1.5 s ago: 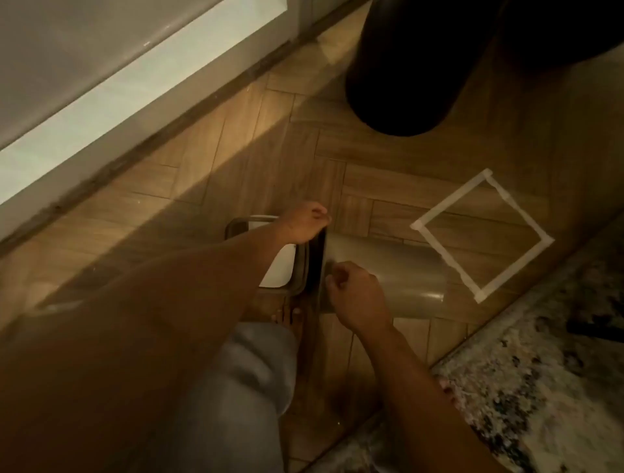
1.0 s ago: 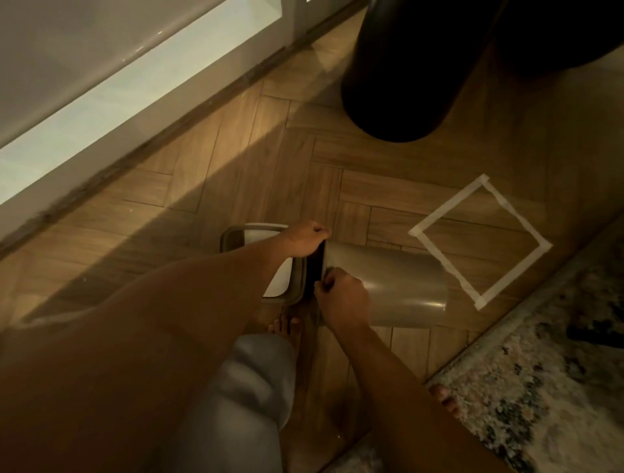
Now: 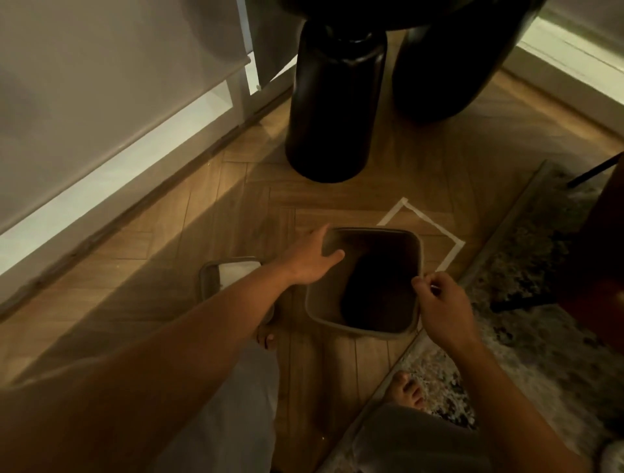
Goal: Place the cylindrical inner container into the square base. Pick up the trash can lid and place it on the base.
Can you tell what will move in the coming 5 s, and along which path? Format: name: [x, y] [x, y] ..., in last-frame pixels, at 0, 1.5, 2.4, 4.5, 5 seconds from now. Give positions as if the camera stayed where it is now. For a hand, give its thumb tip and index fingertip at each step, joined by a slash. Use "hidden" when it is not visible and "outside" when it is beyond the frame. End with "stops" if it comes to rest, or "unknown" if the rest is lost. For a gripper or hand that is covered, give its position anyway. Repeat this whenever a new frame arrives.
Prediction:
beige plastic trash can body: [365, 281] [389, 303] [369, 319] stops
beige trash can lid with white swing flap: [236, 283] [236, 283] [236, 283] [242, 270] [290, 220]
left hand: [342, 250]/[329, 222] [368, 277]/[374, 254] [340, 291]/[341, 269] [213, 246]/[217, 245] [273, 201]/[267, 192]
right hand: [416, 276]/[419, 293] [413, 327]/[423, 319] [400, 332]/[412, 331] [266, 254]/[276, 248] [319, 229]/[324, 208]

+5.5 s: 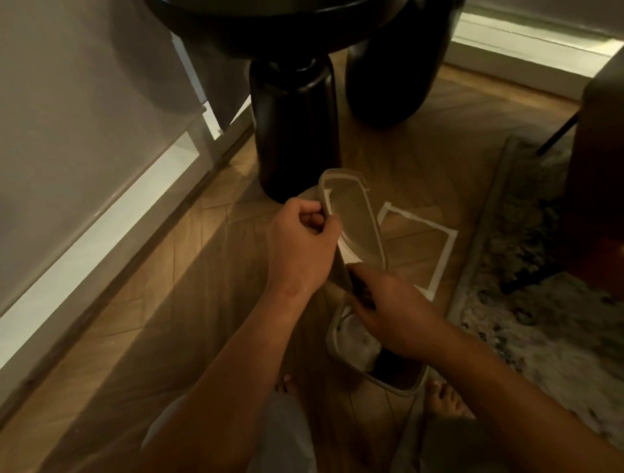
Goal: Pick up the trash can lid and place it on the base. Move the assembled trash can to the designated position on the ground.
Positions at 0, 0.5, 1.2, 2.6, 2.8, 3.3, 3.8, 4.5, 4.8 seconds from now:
beige plastic trash can body: [375, 356] [375, 356] [375, 356] [375, 356] [375, 356] [375, 356] [375, 356] [375, 356] [378, 384]
beige trash can lid with white swing flap: [348, 229] [408, 214] [402, 256] [390, 329] [391, 329] [394, 325] [390, 322] [392, 325] [395, 332]
left hand: [336, 214]/[327, 206] [362, 223]/[357, 221] [357, 240]/[352, 242] [355, 313]/[348, 289] [359, 314]/[348, 289] [381, 281]/[373, 270] [371, 279]/[365, 263] [373, 278]/[372, 270] [369, 294]/[360, 281]
right hand: [346, 295]/[336, 275] [438, 247]/[427, 234] [448, 291]/[438, 279] [436, 368]/[437, 370] [433, 369]/[436, 378] [430, 292]/[431, 277] [405, 300]/[411, 279] [430, 291]/[434, 285] [430, 313]/[445, 302]

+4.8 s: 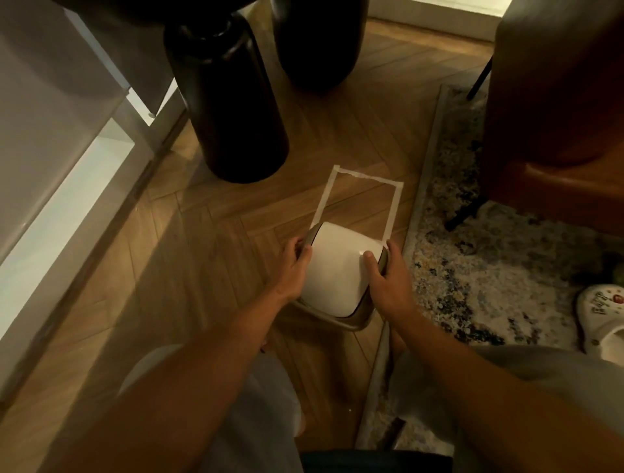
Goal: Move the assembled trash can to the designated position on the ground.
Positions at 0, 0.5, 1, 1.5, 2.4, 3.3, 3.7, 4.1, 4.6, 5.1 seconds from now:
beige plastic trash can body: [333, 322] [332, 315] [339, 284] [347, 258] [368, 208] [378, 178] [377, 178] [375, 180] [374, 182] [369, 187]
beige trash can lid with white swing flap: [338, 272] [342, 263] [351, 239] [358, 215] [377, 162] [389, 133] [390, 131] [387, 135] [386, 136] [380, 143]
left hand: [312, 244]/[307, 236] [316, 255]/[309, 246] [326, 231]/[316, 223] [331, 210]/[324, 202] [363, 195]/[338, 157] [375, 154]/[355, 119] [365, 166]/[345, 128] [363, 164]/[351, 139] [356, 164]/[345, 143] [349, 169]/[341, 149]
right hand: [368, 250]/[383, 240] [357, 276]/[380, 259] [355, 258]/[388, 237] [361, 236]/[395, 213] [383, 178]/[403, 159] [398, 146]/[416, 129] [392, 165]/[414, 142] [392, 170]/[412, 146] [397, 175]/[417, 154] [392, 181]/[407, 159]

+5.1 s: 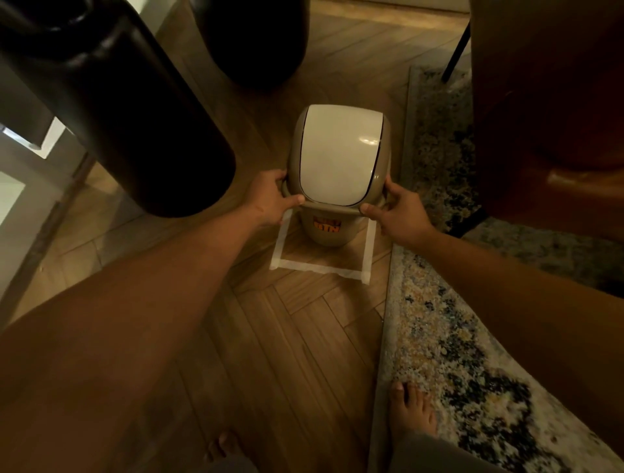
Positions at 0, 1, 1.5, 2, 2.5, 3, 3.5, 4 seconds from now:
left hand: [302, 199]/[289, 170] [297, 205]/[278, 175] [301, 212]/[280, 167] [301, 206]/[288, 171] [302, 205]/[289, 171] [301, 203]/[288, 169] [301, 203]/[287, 168] [302, 196]/[279, 160]
right hand: [362, 208]/[379, 175] [360, 213]/[386, 176] [361, 221]/[381, 173] [364, 216]/[376, 173] [364, 217]/[377, 175] [367, 213]/[375, 172] [365, 213]/[374, 173] [362, 210]/[379, 167]

